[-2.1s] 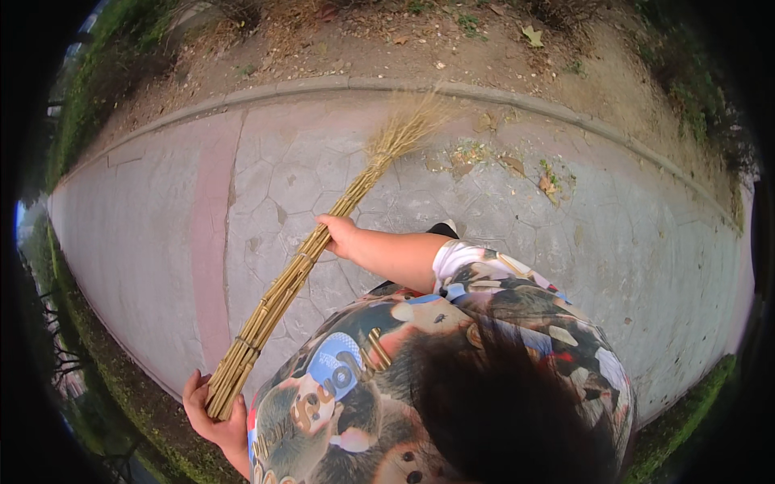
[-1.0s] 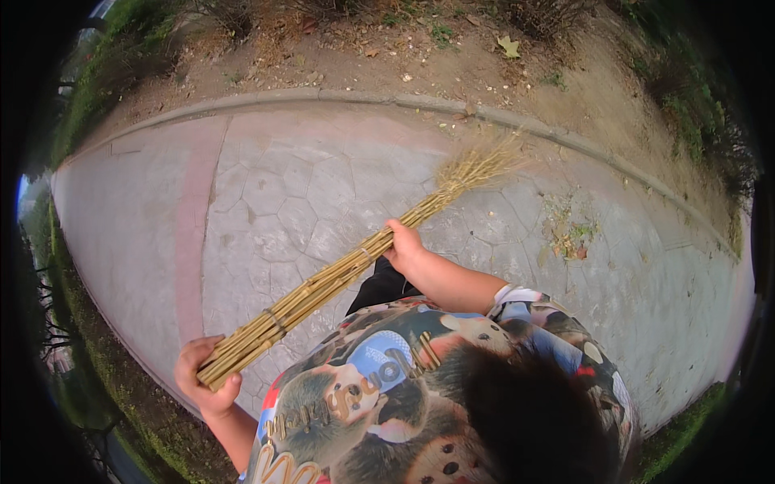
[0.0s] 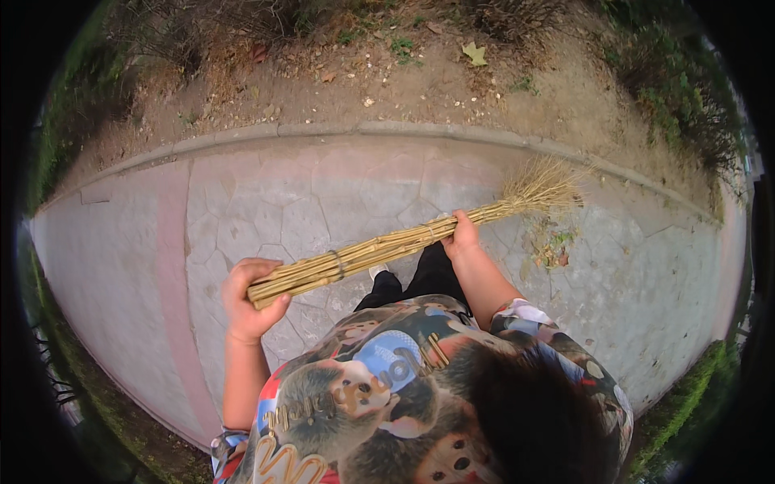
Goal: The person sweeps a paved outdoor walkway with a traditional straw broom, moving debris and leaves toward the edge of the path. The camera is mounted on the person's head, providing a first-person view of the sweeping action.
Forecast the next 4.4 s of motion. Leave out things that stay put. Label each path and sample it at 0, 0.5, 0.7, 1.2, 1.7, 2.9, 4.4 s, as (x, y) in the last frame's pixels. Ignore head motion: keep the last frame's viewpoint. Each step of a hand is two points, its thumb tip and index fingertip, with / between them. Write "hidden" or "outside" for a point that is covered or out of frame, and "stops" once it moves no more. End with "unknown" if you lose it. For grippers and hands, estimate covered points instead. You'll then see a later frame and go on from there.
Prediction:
straw broom with bamboo handle: (418, 237) (411, 172) (468, 196) (486, 175) (543, 120) (561, 175) (584, 218)
left hand: (293, 296)/(270, 274) (357, 272)/(320, 246) (389, 238)/(366, 205) (409, 219)/(392, 185) (525, 127)/(524, 97) (586, 77)/(599, 94) (632, 152)/(636, 166)
right hand: (453, 209)/(451, 212) (405, 163)/(404, 169) (475, 186)/(471, 190) (485, 167)/(482, 171) (535, 120)/(530, 122) (526, 229)/(526, 219) (545, 249)/(544, 241)

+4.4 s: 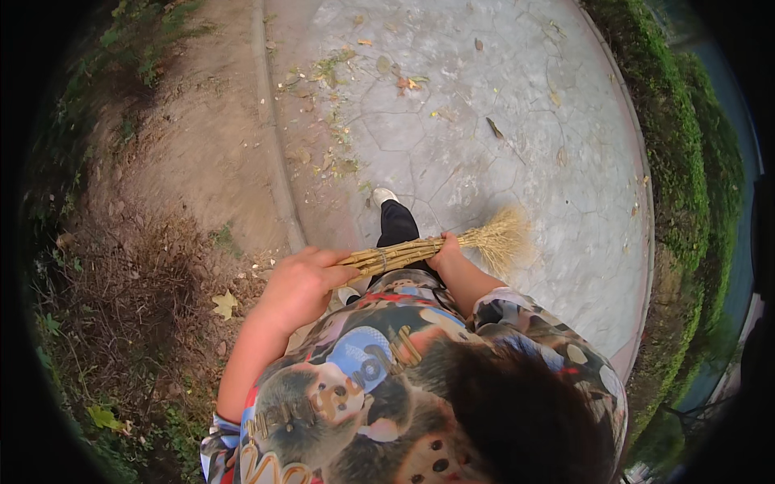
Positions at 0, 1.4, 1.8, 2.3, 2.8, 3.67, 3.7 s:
straw broom with bamboo handle: (418, 250) (524, 222) (445, 137) (512, 146) (573, 125) (477, 7) (480, 8)
left hand: (325, 287)/(346, 274) (525, 198)/(538, 197) (470, 233)/(470, 199) (498, 202)/(504, 170) (575, 82)/(584, 80) (528, 19)/(513, 2) (523, 16)/(510, 0)
right hand: (439, 231)/(430, 233) (520, 232)/(512, 231) (411, 122)/(412, 126) (491, 137)/(490, 142) (563, 146)/(557, 144) (443, 17)/(442, 24) (450, 19)/(448, 25)

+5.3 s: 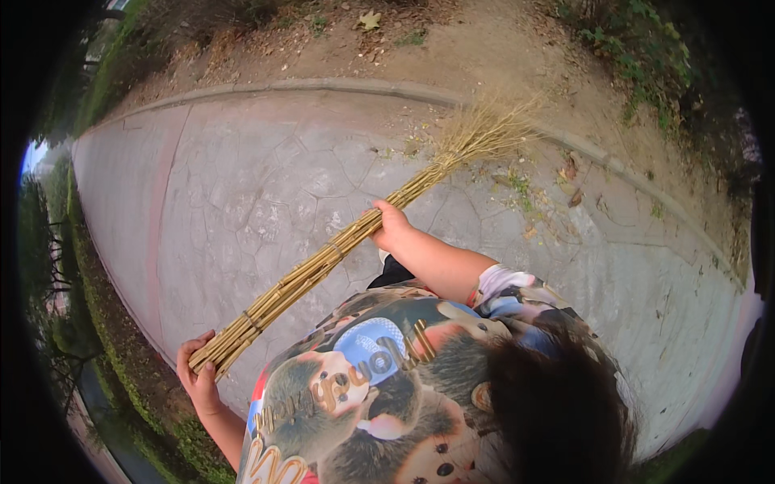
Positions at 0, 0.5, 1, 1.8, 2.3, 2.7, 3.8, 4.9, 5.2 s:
straw broom with bamboo handle: (363, 226) (316, 210) (381, 208) (400, 227) (333, 187) (387, 173) (544, 353) (607, 360) (575, 394)
pile of dry leaves and debris: (523, 190) (523, 190) (551, 197) (553, 186) (572, 199) (572, 199) (607, 254) (663, 274) (653, 242)
left hand: (208, 361)/(202, 340) (227, 276)/(227, 267) (235, 245)/(239, 236) (274, 234)/(280, 230) (149, 282)/(157, 267) (301, 240)/(290, 231) outside/(464, 474) (572, 437)/(571, 429) outside
right hand: (378, 200)/(375, 204) (346, 183)/(347, 189) (439, 190)/(436, 194) (448, 217)/(443, 222) (356, 176)/(356, 183) (391, 158)/(390, 165) (535, 302)/(529, 306) (607, 315)/(604, 316) (569, 329)/(565, 330)

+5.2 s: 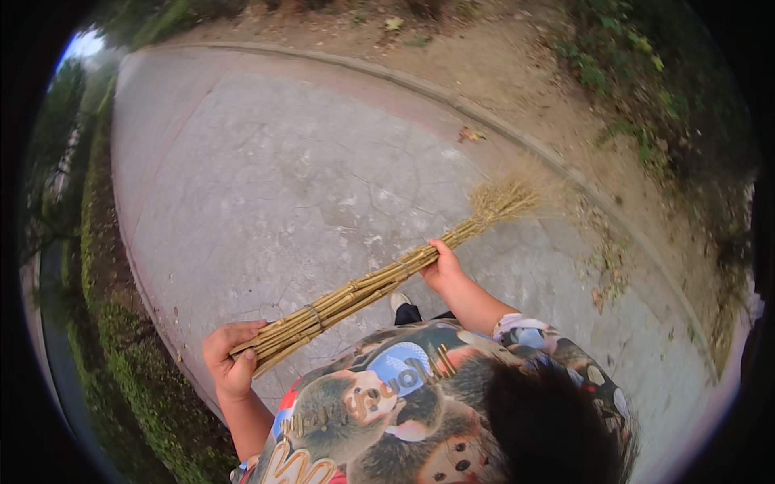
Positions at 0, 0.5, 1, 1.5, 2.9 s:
straw broom with bamboo handle: (395, 273) (381, 219) (546, 221) (580, 289) (652, 344)
pile of dry leaves and debris: (605, 260) (605, 260) (605, 260) (631, 290) (694, 329)
left hand: (254, 349)/(254, 336) (306, 322)/(296, 305) (530, 205)/(525, 195) (516, 298)/(512, 287) (662, 408)/(650, 396)
right hand: (435, 240)/(432, 243) (391, 186)/(389, 193) (543, 219)/(540, 223) (581, 274)/(575, 276) (635, 320)/(629, 323)

